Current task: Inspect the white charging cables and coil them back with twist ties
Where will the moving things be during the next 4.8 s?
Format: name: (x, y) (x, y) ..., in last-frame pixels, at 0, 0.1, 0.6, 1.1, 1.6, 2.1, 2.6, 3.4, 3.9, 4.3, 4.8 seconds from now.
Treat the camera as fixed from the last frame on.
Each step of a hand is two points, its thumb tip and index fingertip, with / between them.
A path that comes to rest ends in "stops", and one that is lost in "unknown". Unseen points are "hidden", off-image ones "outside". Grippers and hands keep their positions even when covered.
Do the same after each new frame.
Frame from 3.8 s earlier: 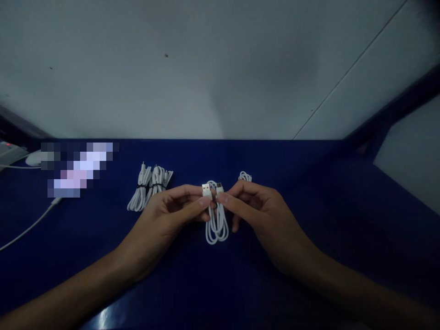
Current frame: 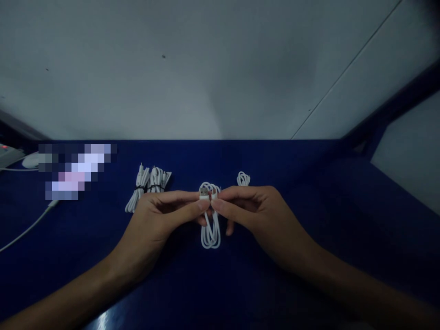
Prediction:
white USB charging cable: (210, 216) (210, 216) (212, 216) (213, 219) (215, 221) (216, 222) (216, 221) (215, 209) (212, 198) (213, 197) (210, 197)
left hand: (209, 203)/(212, 204) (209, 202)/(212, 200) (210, 204)/(213, 206) (211, 208)/(214, 202) (213, 210)/(214, 204) (214, 210)/(216, 202) (214, 208)/(216, 202) (206, 195)/(212, 183) (187, 181)/(199, 190) (189, 181)/(201, 182) (193, 185)/(201, 174)
right hand: (208, 201)/(203, 205) (209, 202)/(202, 203) (209, 205)/(210, 211) (209, 202)/(212, 215) (207, 202)/(213, 217) (207, 202)/(215, 216) (207, 203)/(215, 216) (225, 182)/(215, 195) (245, 166)/(235, 178) (234, 174)/(219, 185) (223, 177)/(202, 192)

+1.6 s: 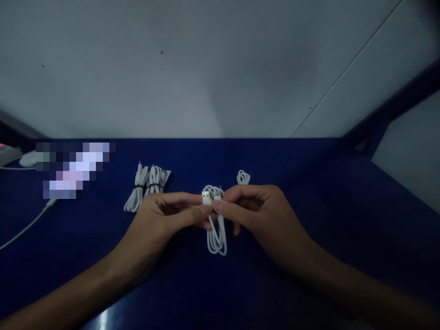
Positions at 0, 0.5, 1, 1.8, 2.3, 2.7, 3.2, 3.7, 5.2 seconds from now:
white USB charging cable: (215, 221) (216, 222) (216, 221) (215, 208) (212, 198) (213, 196) (210, 197) (208, 189) (209, 186)
left hand: (213, 210)/(214, 204) (214, 209)/(216, 201) (214, 208)/(216, 201) (206, 195)/(212, 182) (186, 180)/(199, 189) (189, 180)/(201, 181) (192, 184)/(201, 173) (179, 177)/(186, 169) (167, 171)/(173, 170)
right hand: (207, 202)/(213, 216) (207, 202)/(215, 216) (207, 203)/(215, 216) (225, 181)/(215, 194) (245, 165)/(235, 177) (234, 173)/(219, 184) (224, 177)/(202, 191) (239, 164)/(221, 177) (248, 162)/(232, 176)

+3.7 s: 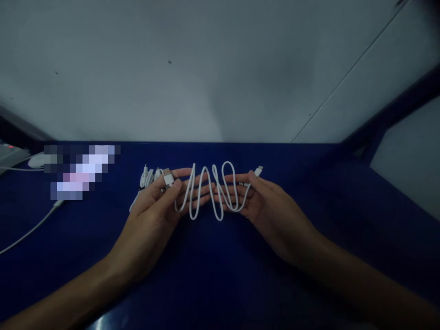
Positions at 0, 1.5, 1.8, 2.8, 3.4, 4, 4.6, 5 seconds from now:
left hand: (186, 178)/(193, 171) (175, 173)/(181, 172) (175, 173)/(181, 172) (175, 173)/(179, 174) (172, 173)/(177, 174) (169, 171)/(172, 172) (170, 168)/(175, 172) (176, 169)/(187, 159)
right hand: (243, 166)/(226, 179) (252, 165)/(236, 178) (245, 167)/(230, 180) (240, 172)/(228, 181) (243, 170)/(231, 184) (245, 169)/(234, 183) (241, 172)/(231, 185) (237, 174)/(226, 188)

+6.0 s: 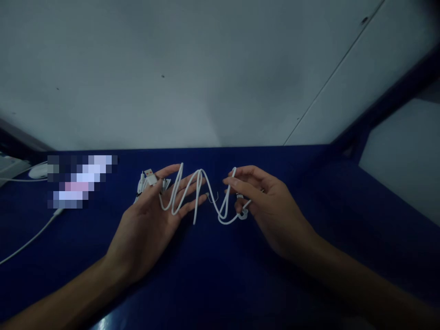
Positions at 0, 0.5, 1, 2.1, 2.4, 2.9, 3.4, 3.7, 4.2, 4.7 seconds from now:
white USB charging cable: (198, 194) (195, 191) (200, 201) (207, 212) (209, 218) (220, 238) (220, 234) (214, 239) (217, 228) (212, 245)
left hand: (167, 176)/(179, 166) (164, 175)/(175, 155) (180, 184)/(195, 174) (219, 223)/(219, 185) (210, 200)/(228, 208) (232, 238)/(242, 245) (214, 216)/(231, 284) (221, 221)/(212, 266) (220, 219)/(214, 254) (219, 226)/(209, 268)
right hand: (225, 183)/(229, 180) (230, 176)/(232, 177) (215, 185)/(213, 187) (213, 202)/(223, 193) (216, 203)/(208, 194) (217, 207)/(213, 220) (222, 206)/(226, 221) (224, 213)/(215, 223) (215, 209)/(219, 224) (220, 216)/(222, 236)

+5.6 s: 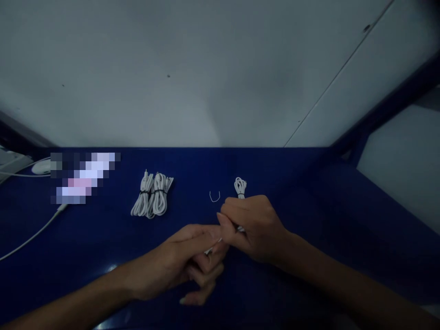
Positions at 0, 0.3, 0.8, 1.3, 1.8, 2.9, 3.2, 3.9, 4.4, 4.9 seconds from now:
white USB charging cable: (219, 241) (223, 230) (209, 197) (199, 187) (205, 192) (211, 199) (212, 205) (214, 218) (217, 202) (215, 202)
thin white twist tie: (214, 198) (214, 198) (213, 200) (211, 202) (209, 208) (203, 208) hidden hidden hidden hidden
left hand: (228, 226)/(209, 259) (225, 222)/(227, 257) (209, 205)/(201, 232) (201, 197)/(196, 222) (204, 201)/(202, 225) (202, 200)/(198, 233) (208, 200)/(197, 239) (206, 205)/(207, 251) (214, 221)/(220, 203) (212, 222)/(221, 199)
right hand: (219, 214)/(233, 234) (222, 204)/(235, 231) (233, 186)/(219, 187) (214, 202)/(217, 207) (213, 206)/(214, 214) (211, 209)/(224, 204) (205, 218)/(199, 202) (202, 224)/(226, 233) (210, 206)/(228, 219) (208, 209)/(225, 220)

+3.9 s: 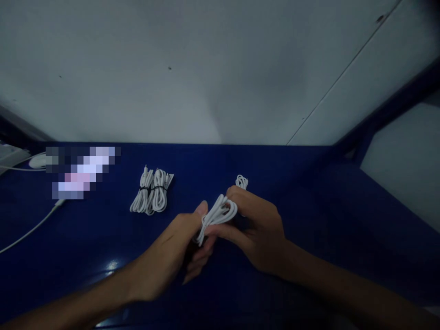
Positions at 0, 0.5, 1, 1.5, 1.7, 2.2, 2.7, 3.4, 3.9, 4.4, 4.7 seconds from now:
white USB charging cable: (215, 216) (218, 200) (216, 200) (212, 202) (211, 201) (211, 201) (214, 210) (212, 215) stops
left hand: (207, 203)/(207, 251) (215, 219)/(221, 201) (212, 220)/(222, 197) (217, 219)/(224, 200) (218, 216)/(222, 200) (221, 217)/(224, 201) (225, 217)/(231, 211) (218, 206)/(228, 216) (218, 207)/(226, 213) (215, 205)/(225, 213) (219, 207)/(226, 206)
right hand: (203, 223)/(227, 232) (211, 203)/(230, 218) (209, 207)/(226, 218) (207, 215)/(221, 220) (208, 214)/(222, 218) (212, 204)/(221, 209) (220, 204)/(223, 211) (218, 206)/(223, 222) (214, 207)/(218, 215) (215, 208)/(216, 217) (218, 205)/(222, 222)

